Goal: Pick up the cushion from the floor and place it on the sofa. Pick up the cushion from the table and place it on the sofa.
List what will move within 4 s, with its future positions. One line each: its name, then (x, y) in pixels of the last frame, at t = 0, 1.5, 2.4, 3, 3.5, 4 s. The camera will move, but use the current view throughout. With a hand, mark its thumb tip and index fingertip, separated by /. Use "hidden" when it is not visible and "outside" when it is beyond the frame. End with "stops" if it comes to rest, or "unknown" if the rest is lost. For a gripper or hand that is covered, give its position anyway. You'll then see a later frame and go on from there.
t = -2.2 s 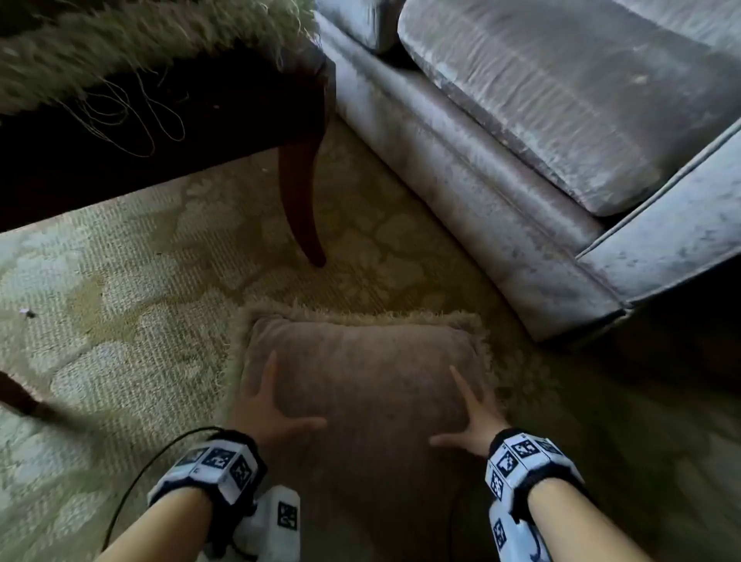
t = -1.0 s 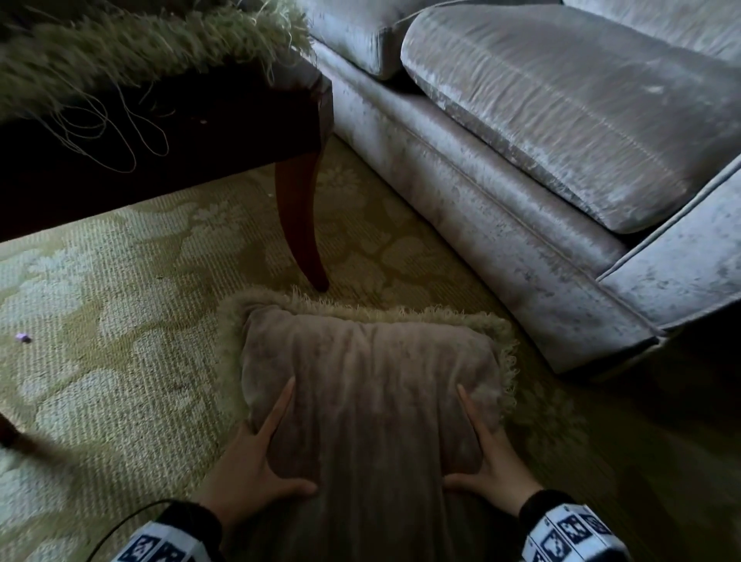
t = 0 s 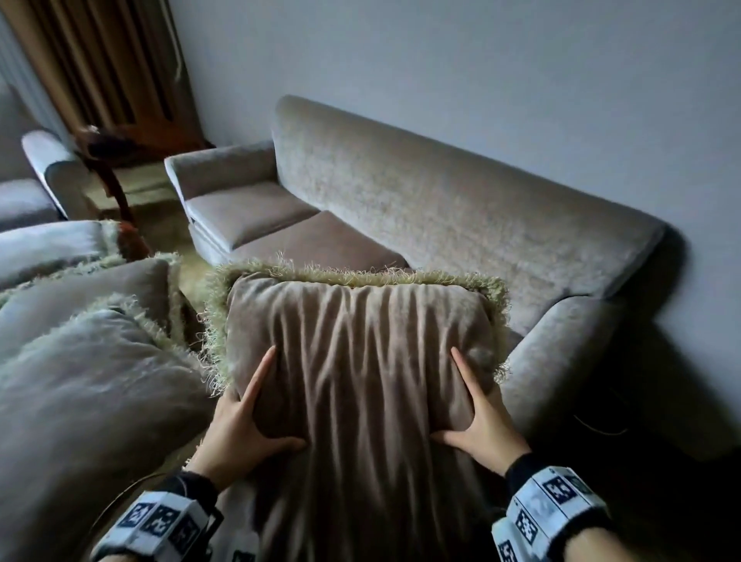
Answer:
taupe fringed velvet cushion: (361, 417) (490, 250) (491, 256) (475, 223) stops
left hand: (304, 444)/(271, 348) (451, 251)/(459, 208) (466, 257)/(484, 227) (429, 210)/(426, 195) (268, 223)/(251, 210) (80, 349)/(25, 350)
right hand: (428, 439)/(453, 346) (499, 271)/(538, 244) (488, 269)/(512, 241) (433, 213)/(442, 212) (284, 229)/(279, 205) (132, 341)/(130, 300)

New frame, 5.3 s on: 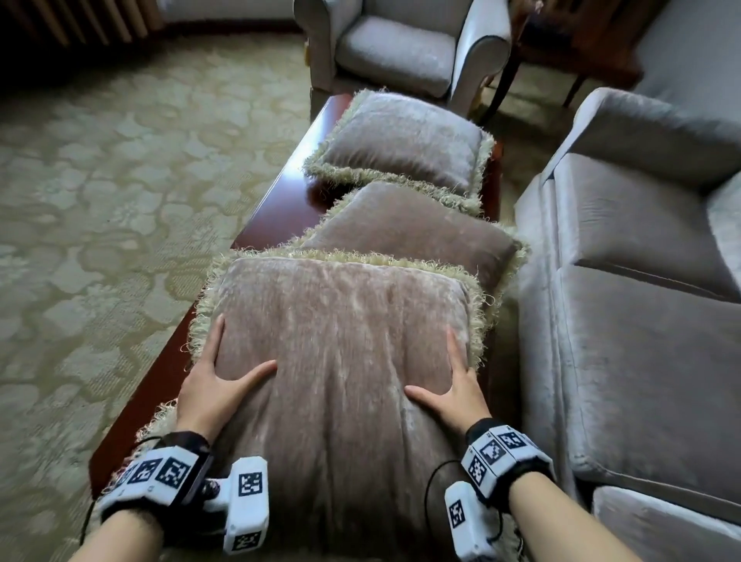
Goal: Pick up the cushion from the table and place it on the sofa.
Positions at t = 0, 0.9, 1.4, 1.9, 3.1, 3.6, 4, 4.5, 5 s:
taupe fringed velvet cushion: (336, 400) outside outside outside outside outside outside hidden hidden
taupe fringed velvet cushion: (399, 234) (399, 234) (399, 234) (399, 234) (399, 234) (399, 234) (399, 234) (399, 234) (380, 290)
left hand: (280, 361)/(223, 308) outside outside outside outside outside/(732, 172) (547, 162)/(514, 143) (404, 212)/(356, 215) (389, 258)/(324, 294)
right hand: (402, 386)/(451, 321) outside outside outside outside outside (593, 180)/(606, 145) (465, 210)/(457, 172) (439, 231)/(430, 194)

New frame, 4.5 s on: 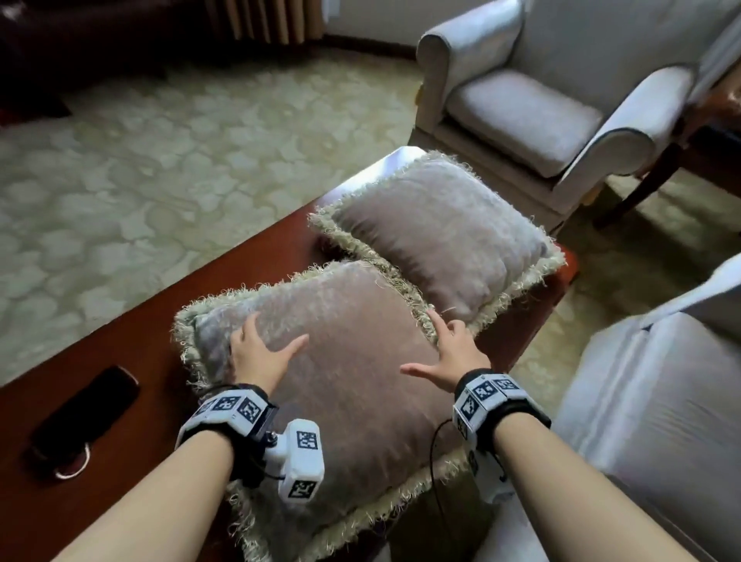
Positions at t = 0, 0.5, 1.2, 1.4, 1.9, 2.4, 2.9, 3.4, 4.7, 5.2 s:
taupe fringed velvet cushion: (336, 394) (324, 364) (316, 367) (306, 369) (285, 370) (278, 348) (505, 214) outside outside outside
left hand: (308, 335)/(258, 312) (291, 372)/(207, 374) (278, 376)/(208, 373) (260, 370)/(192, 359) (253, 387)/(179, 357) (266, 369)/(194, 307) (451, 252)/(381, 114) outside outside outside
right hand: (399, 365)/(428, 306) (385, 362)/(414, 306) (376, 355)/(408, 313) (368, 358)/(393, 307) (341, 365)/(386, 313) (338, 353)/(378, 279) (584, 263)/outside outside outside outside

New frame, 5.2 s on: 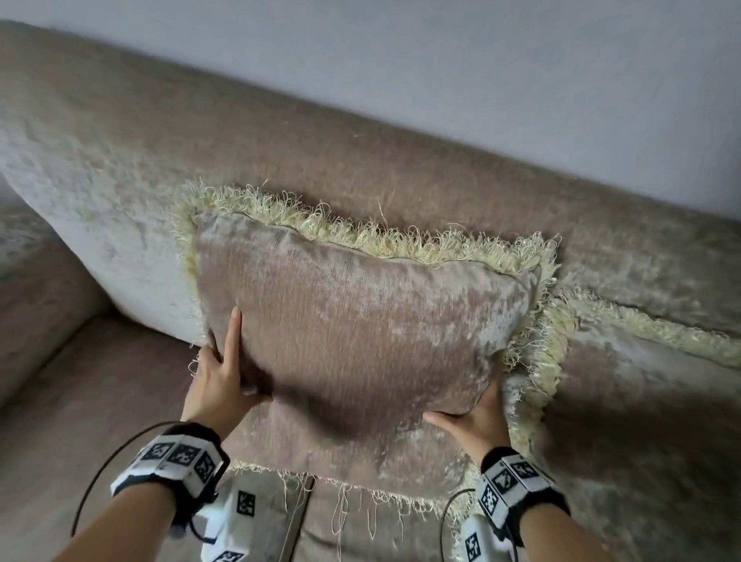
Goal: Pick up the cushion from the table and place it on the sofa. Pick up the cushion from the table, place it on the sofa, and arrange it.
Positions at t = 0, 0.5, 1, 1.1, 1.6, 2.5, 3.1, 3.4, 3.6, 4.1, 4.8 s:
taupe fringed velvet cushion: (359, 353) (359, 357) (367, 378) (250, 302) stops
left hand: (276, 408)/(232, 311) (294, 367)/(220, 290) (146, 416)/(52, 363) (13, 482)/outside unknown
right hand: (423, 414)/(480, 363) (416, 392)/(496, 340) (336, 398)/(385, 300) (259, 420)/(307, 294) unknown

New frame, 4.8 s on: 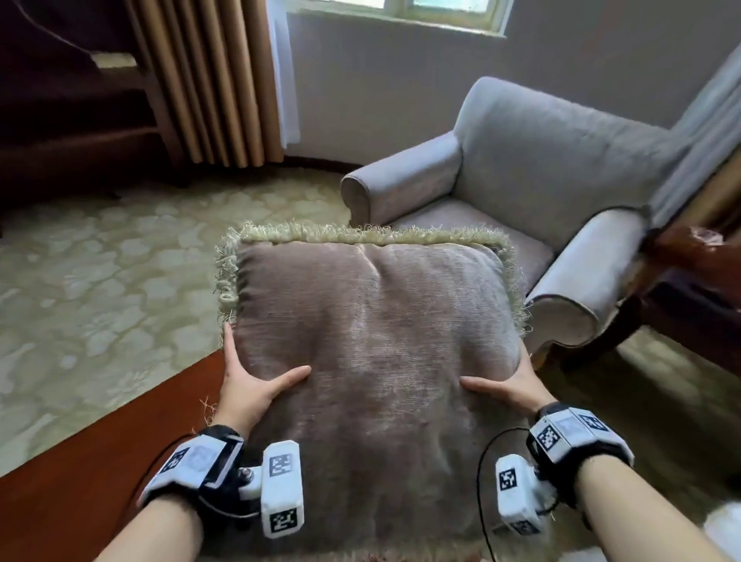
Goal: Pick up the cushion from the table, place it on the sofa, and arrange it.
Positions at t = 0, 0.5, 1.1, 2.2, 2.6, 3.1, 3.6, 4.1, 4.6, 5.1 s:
taupe fringed velvet cushion: (373, 388) outside outside outside outside outside outside outside outside outside
left hand: (308, 373)/(228, 317) (698, 358)/(599, 246) outside outside outside outside outside outside outside outside
right hand: (462, 381)/(503, 332) outside unknown

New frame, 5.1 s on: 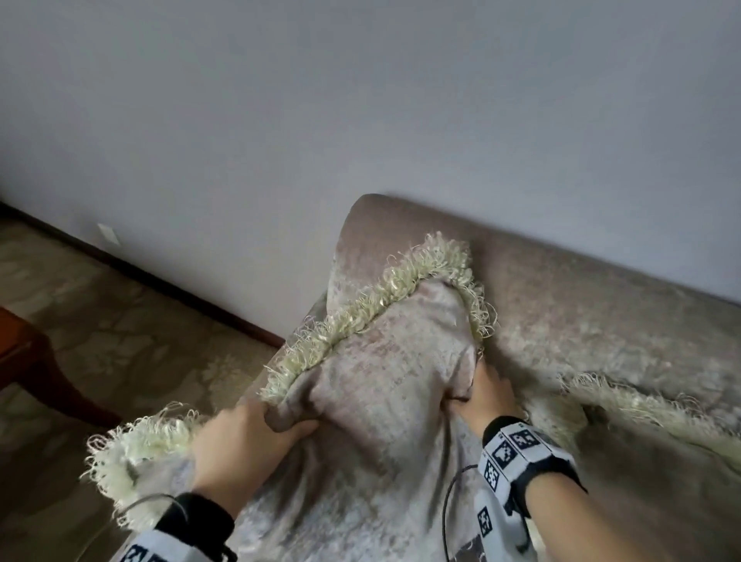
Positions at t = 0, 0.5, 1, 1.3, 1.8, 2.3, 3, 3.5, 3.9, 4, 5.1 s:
taupe fringed velvet cushion: (654, 481) (654, 481) (654, 481) (654, 481) outside outside outside outside outside outside outside
taupe fringed velvet cushion: (342, 440) (324, 464) (323, 463) (361, 439) stops
left hand: (318, 416)/(259, 435) (317, 429)/(270, 358) (332, 452)/(292, 355) (477, 447)/(457, 362) outside outside/(692, 461) outside/(630, 538) outside/(560, 465) (686, 541)/(642, 488) (702, 547)/(658, 493) outside
right hand: (442, 399)/(470, 357) (396, 431)/(433, 337) (418, 447)/(445, 356) (614, 503)/(632, 408) outside outside outside outside outside outside outside

